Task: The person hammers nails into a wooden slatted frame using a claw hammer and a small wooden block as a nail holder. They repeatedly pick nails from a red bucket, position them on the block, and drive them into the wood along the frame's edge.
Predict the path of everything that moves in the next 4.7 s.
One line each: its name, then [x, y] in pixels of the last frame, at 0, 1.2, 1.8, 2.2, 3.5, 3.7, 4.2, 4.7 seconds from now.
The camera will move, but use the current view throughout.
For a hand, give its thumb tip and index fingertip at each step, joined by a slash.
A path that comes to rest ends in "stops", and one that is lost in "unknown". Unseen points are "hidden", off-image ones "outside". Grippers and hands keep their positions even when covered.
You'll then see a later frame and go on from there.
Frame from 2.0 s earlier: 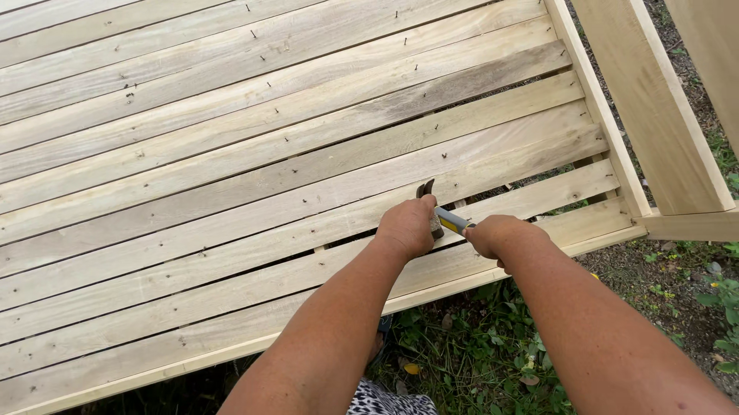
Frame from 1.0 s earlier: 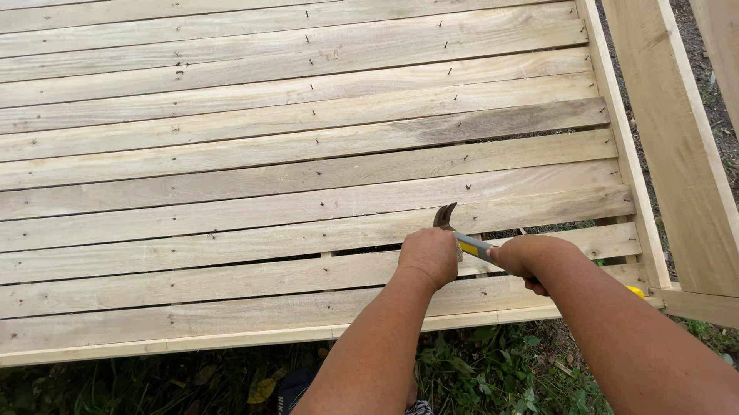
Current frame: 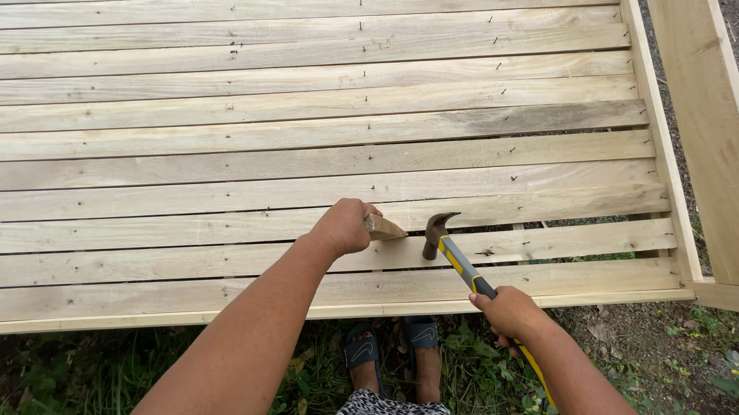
claw hammer with yellow and grey handle: [464, 267] [434, 283] [410, 256] [425, 265] [409, 265] [413, 266] [413, 271] [423, 273]
small wedge-shaped wooden block: [382, 227] [356, 217] [345, 223] [347, 220] [354, 221] stops
left hand: [358, 235]/[382, 221] [361, 222]/[352, 209] [356, 234]/[331, 195] [361, 231]/[332, 187] [364, 232]/[359, 208] [363, 234]/[357, 211] [365, 239]/[357, 218] [364, 238]/[358, 217]
right hand: [472, 297]/[490, 313] [440, 331]/[452, 323] [410, 302]/[424, 294] [410, 309]/[428, 311] [399, 300]/[413, 300] [400, 299]/[413, 299] [403, 305]/[416, 306] [411, 307]/[425, 310]

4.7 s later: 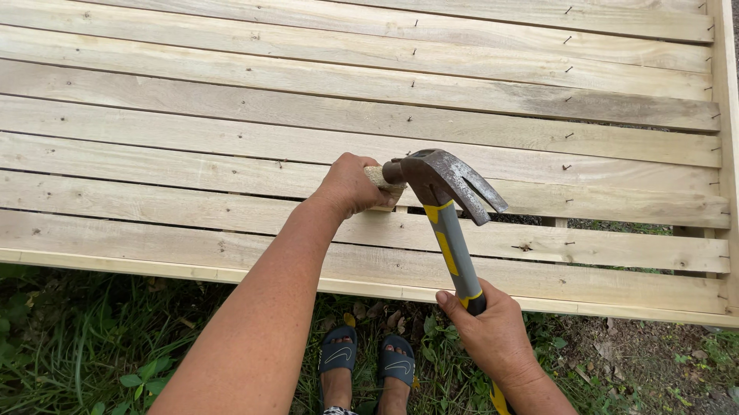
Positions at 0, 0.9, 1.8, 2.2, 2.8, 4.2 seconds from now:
claw hammer with yellow and grey handle: [457, 258] [458, 267] [448, 276] [442, 279] [438, 272] [436, 240]
small wedge-shaped wooden block: [386, 187] [368, 186] [370, 185] [388, 193] [451, 201] [373, 133]
left hand: [394, 208]/[390, 184] [373, 207]/[368, 180] [376, 204]/[372, 178] [388, 217]/[390, 187] [431, 214]/[443, 197] [370, 144]/[364, 113]
right hand: [440, 294]/[452, 300] [441, 300]/[451, 307] [441, 310]/[452, 310] [437, 312]/[447, 312] [429, 309]/[440, 319] [426, 277]/[440, 285]

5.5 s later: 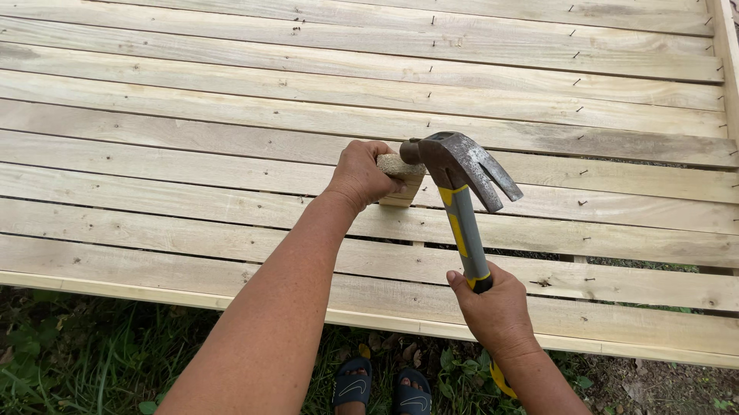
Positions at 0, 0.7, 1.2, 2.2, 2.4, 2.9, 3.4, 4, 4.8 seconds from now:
claw hammer with yellow and grey handle: [468, 242] [471, 241] [470, 249] [473, 241] [505, 235] [481, 228] [465, 244] [470, 251] [471, 255]
left hand: [405, 189]/[402, 166] [408, 192]/[402, 169] [414, 203]/[407, 181] [411, 197]/[402, 179] [413, 190]/[402, 172] [415, 195]/[403, 179] [414, 200]/[398, 183] [415, 199]/[399, 182] [411, 185]/[395, 179]
right hand: [446, 276]/[459, 290] [453, 278]/[465, 282] [459, 283]/[473, 289] [457, 276]/[471, 284] [463, 261]/[476, 276] [466, 269]/[480, 274] [460, 281]/[471, 275] [463, 285]/[475, 287] [464, 291]/[477, 295]

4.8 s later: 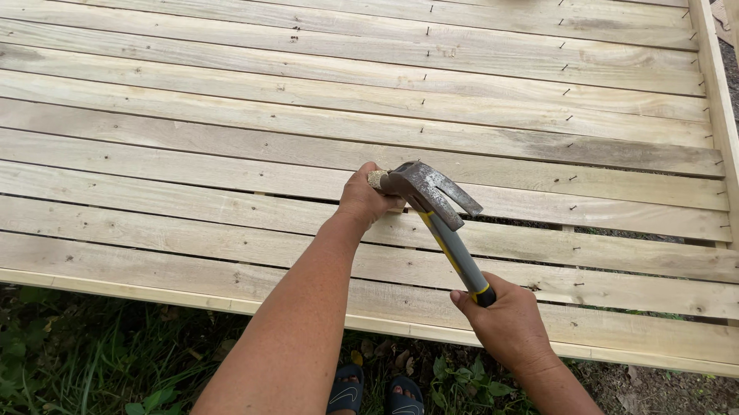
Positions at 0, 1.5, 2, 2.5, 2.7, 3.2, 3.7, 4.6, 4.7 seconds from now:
claw hammer with yellow and grey handle: [460, 257] [458, 249] [460, 255] [482, 264] [452, 279] [446, 281] [447, 284] [465, 277] [464, 285]
small wedge-shaped wooden block: [383, 187] [392, 192] [391, 191] [401, 191] [401, 190] [398, 190] stops
left hand: [403, 189]/[388, 183] [402, 204]/[395, 185] [403, 206]/[393, 183] [406, 208]/[396, 182] [405, 208]/[396, 183] [405, 207]/[396, 181] [403, 206]/[395, 180] stops
right hand: [453, 292]/[466, 297] [449, 283]/[461, 289] [453, 289]/[462, 291] [458, 295]/[470, 308] [447, 317]/[461, 326] [443, 317]/[455, 327] [442, 319]/[454, 321] [459, 305]/[468, 314] [472, 311]/[482, 319]

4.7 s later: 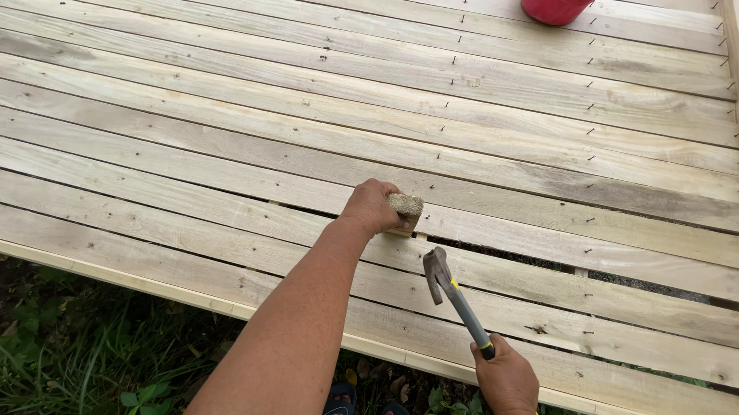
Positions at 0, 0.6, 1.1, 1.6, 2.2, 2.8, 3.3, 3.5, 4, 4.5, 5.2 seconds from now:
claw hammer with yellow and grey handle: [468, 317] [479, 314] [467, 319] [468, 311] [459, 304] [455, 297] [444, 294] [446, 296] [444, 299] [447, 303] [446, 293]
small wedge-shaped wooden block: [405, 212] [406, 210] [407, 210] [408, 209] [407, 209] [409, 211] [423, 218] [424, 216] hidden hidden [394, 223]
left hand: [408, 230]/[402, 200] [410, 228]/[403, 195] [410, 230]/[404, 196] [411, 228]/[404, 196] [410, 225]/[402, 193] [404, 226]/[403, 199] [409, 228]/[413, 222] [411, 236]/[410, 226] [408, 205]/[405, 212] [434, 240]/[425, 243] [389, 196]/[387, 206]
right hand: [473, 345]/[483, 355] [505, 327]/[502, 322] [493, 337]/[494, 332] [456, 335]/[466, 346] [457, 338]/[468, 343] [441, 328]/[453, 341] [434, 326]/[443, 339] [436, 330]/[446, 341] [433, 329]/[442, 342] [434, 334]/[442, 347] [433, 328]/[442, 340]

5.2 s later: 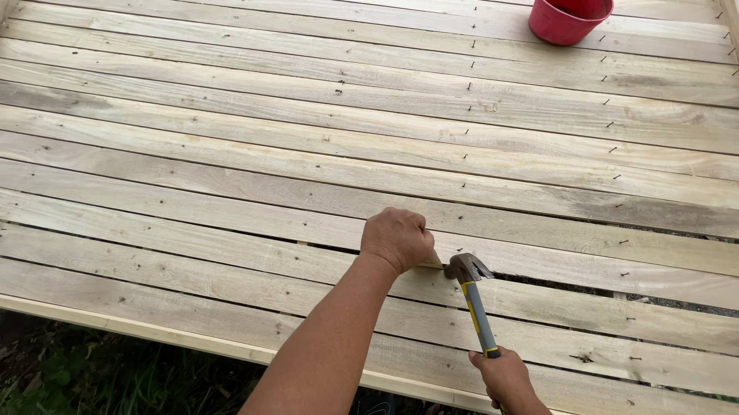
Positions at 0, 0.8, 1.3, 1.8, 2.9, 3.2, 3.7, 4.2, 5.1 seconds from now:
claw hammer with yellow and grey handle: [479, 318] [494, 309] [507, 281] [507, 283] [507, 284] [503, 279] [506, 242] [505, 250] [546, 225]
small wedge-shaped wooden block: [431, 258] [393, 250] [425, 256] [440, 195] [437, 200] [443, 194] [440, 194] [437, 198] [438, 202]
left hand: [424, 232]/[422, 240] [378, 247]/[365, 233] [408, 266]/[416, 253] [443, 201]/[442, 173] [424, 202]/[442, 179] [446, 198]/[444, 165] [446, 198]/[436, 143] [441, 207]/[434, 144] [441, 213]/[429, 153]
right hand: [470, 356]/[480, 367] [469, 337]/[479, 351] [499, 317]/[511, 326] [494, 318]/[503, 330] [495, 322]/[503, 330] [489, 315]/[501, 324] [479, 274]/[492, 290] [479, 286]/[496, 303] [501, 261]/[517, 285]

